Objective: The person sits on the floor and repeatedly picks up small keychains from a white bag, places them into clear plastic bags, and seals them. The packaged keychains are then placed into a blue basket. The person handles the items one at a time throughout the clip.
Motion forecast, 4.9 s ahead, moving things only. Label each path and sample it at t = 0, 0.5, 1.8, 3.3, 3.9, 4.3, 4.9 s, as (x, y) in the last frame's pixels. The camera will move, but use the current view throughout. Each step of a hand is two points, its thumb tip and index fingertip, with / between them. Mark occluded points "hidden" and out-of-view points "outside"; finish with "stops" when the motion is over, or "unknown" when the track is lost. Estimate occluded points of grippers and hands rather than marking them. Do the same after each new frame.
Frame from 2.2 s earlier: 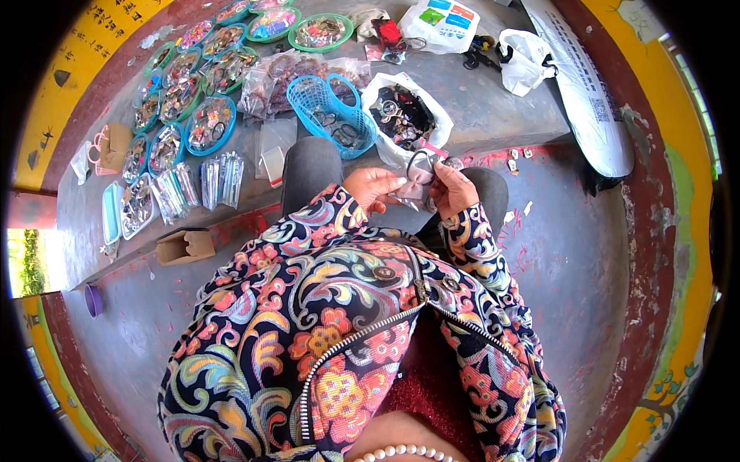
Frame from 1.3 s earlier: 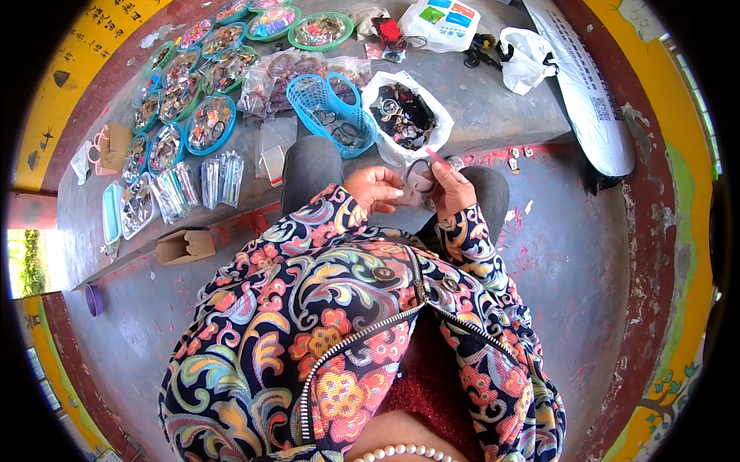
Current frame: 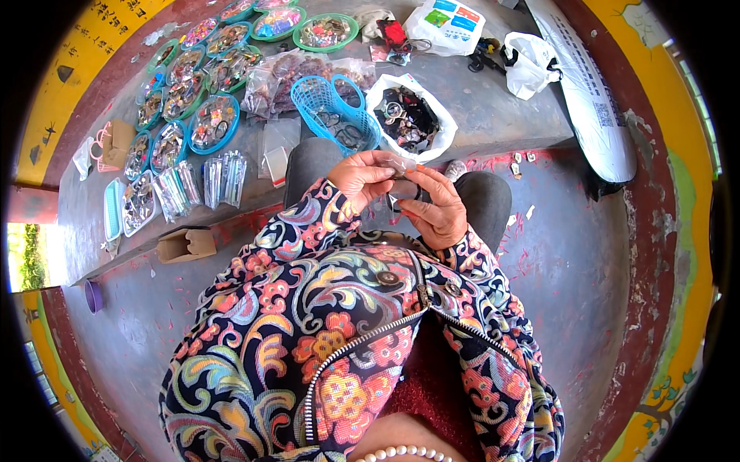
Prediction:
small clear plastic bag with black ring: (401, 186) (404, 194) (405, 201) (412, 205) (402, 189) (421, 181) (410, 192)
left hand: (388, 169)/(395, 159) (392, 169)/(395, 165) (404, 191)/(409, 190) (412, 209)/(410, 215) (398, 185)/(405, 198) (394, 168)/(397, 177) (405, 182)/(411, 184)
right hand: (410, 214)/(406, 202) (420, 194)/(426, 174) (420, 185)/(422, 187) (419, 184)/(412, 188) (422, 200)/(419, 177) (440, 182)/(436, 175) (425, 187)/(421, 181)

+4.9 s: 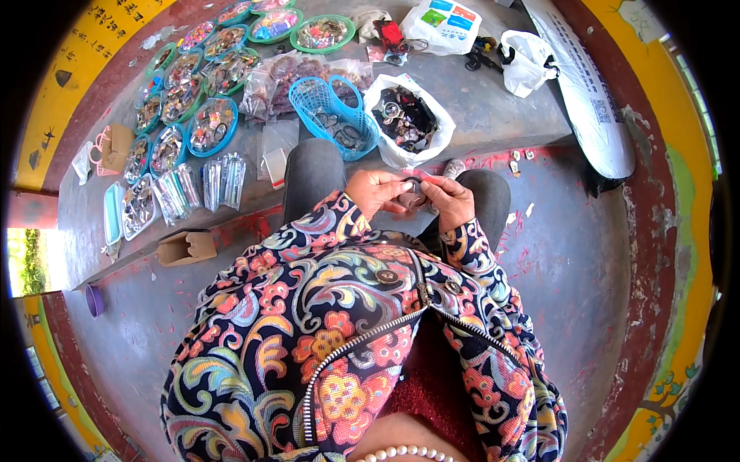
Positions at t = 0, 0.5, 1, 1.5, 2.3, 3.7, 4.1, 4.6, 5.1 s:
small clear plastic bag with black ring: (410, 192) (409, 191) (402, 200) (401, 203) (407, 197) (396, 192) (403, 195) (406, 195) (407, 199)
left hand: (405, 182)/(412, 183) (398, 176)/(410, 179) (401, 180)/(410, 184) (400, 186)/(410, 188) (397, 181)/(405, 180) (391, 176)/(399, 177) (402, 186)/(410, 184) (405, 194)/(411, 188) (406, 195)/(414, 190)
right hand: (425, 186)/(421, 180) (423, 189)/(425, 174) (411, 203)/(411, 190) (409, 206)/(407, 197) (420, 189)/(418, 186) (435, 181)/(434, 176) (416, 188)/(415, 180) (416, 194)/(416, 190) (419, 192)/(419, 190)

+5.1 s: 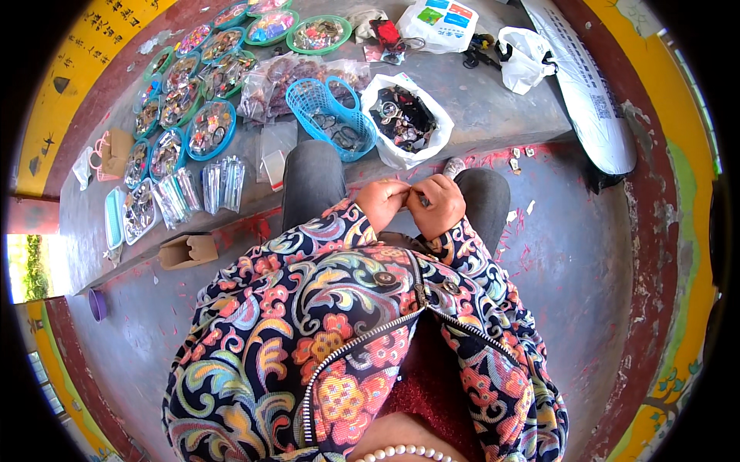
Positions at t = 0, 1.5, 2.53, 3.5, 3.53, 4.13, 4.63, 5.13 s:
left hand: (405, 195)/(412, 190) (396, 193)/(406, 183) (385, 175)/(394, 180) (384, 176)/(394, 180) (384, 176)/(393, 179) (391, 173)/(402, 178) (406, 191)/(410, 190) (401, 190)/(409, 190)
right hand: (417, 191)/(417, 189) (408, 192)/(412, 191) (537, 258)/(539, 255) (546, 241)/(546, 240) (548, 232)/(547, 230) (422, 193)/(420, 189) stops

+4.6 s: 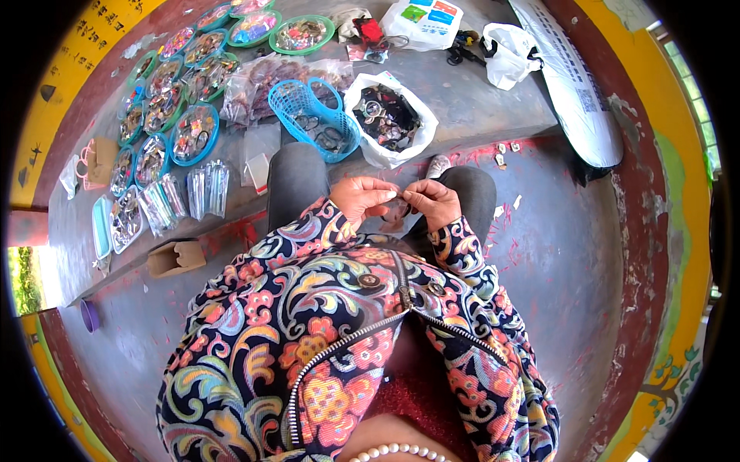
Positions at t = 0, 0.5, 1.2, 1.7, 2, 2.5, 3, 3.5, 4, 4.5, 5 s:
left hand: (389, 191)/(394, 190) (385, 190)/(393, 190) (379, 188)/(389, 185) (386, 186)/(392, 190) (383, 186)/(390, 188) (388, 188)/(395, 193) (387, 186)/(395, 195) (391, 198)/(396, 194) (389, 208)/(391, 206) (385, 188)/(388, 194) (388, 192)/(389, 199)
right hand: (407, 195)/(406, 194) (407, 197)/(402, 191) (411, 196)/(404, 195) (412, 196)/(405, 197) (417, 186)/(410, 175) (405, 193)/(403, 193) (405, 197)/(403, 199) (407, 201)/(408, 201) (403, 207)/(405, 204) (414, 197)/(412, 199) (414, 189)/(409, 197)

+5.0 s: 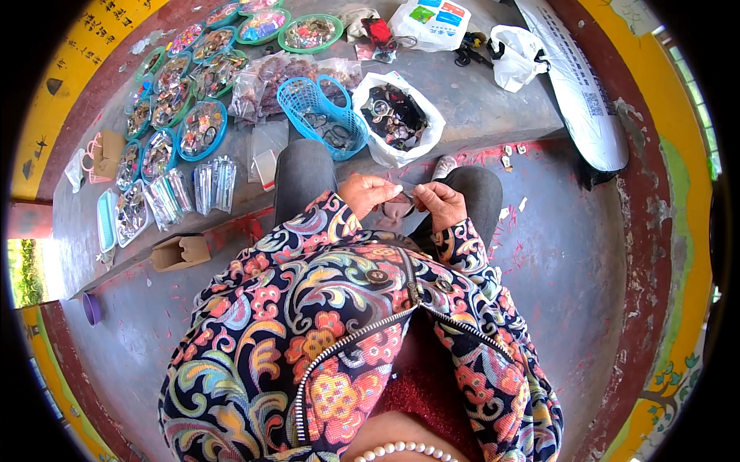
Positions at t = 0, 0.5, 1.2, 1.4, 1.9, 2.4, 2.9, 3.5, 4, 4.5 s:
small clear plastic bag with black ring: (399, 206) (397, 202) (416, 181) (405, 185) (392, 191) (391, 204) (392, 208) (391, 203) (389, 205) (388, 210)
left hand: (396, 190)/(396, 198) (392, 186)/(394, 195) (398, 199)/(403, 200) (382, 174)/(395, 188) (386, 191)/(398, 182) (394, 190)/(401, 192) (398, 206)/(405, 201) (394, 198)/(403, 196) (395, 198)/(401, 197) (395, 198)/(394, 200)
right hand: (421, 187)/(416, 196) (414, 191)/(412, 196) (437, 180)/(430, 185) (425, 192)/(424, 186) (418, 202)/(415, 188) (411, 202)/(411, 187) (414, 201)/(412, 195) (415, 194)/(414, 181) (415, 193)/(409, 189) (405, 199)/(402, 188)

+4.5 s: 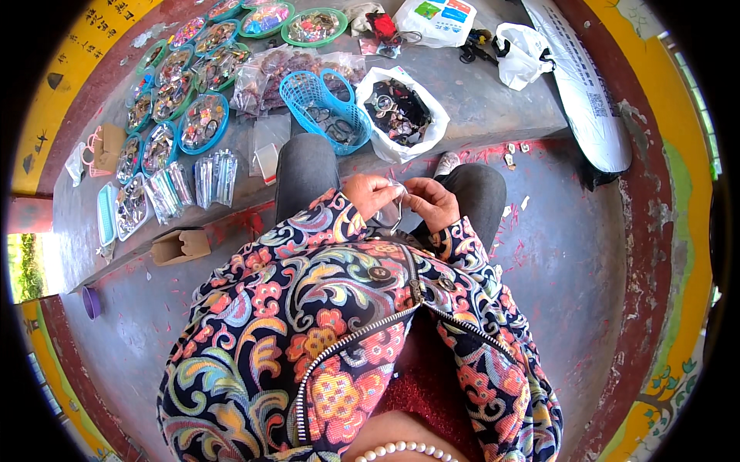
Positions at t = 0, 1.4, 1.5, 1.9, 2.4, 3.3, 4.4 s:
small clear plastic bag with black ring: (391, 206) (401, 197) (398, 196) (395, 198) (396, 200) (395, 193) (399, 192)
right hand: (408, 195)/(406, 184) (419, 192)/(421, 188) (418, 192)/(417, 189) (415, 190)/(413, 190) (410, 198)/(415, 196) (412, 197)/(410, 188) (415, 192)/(416, 190)

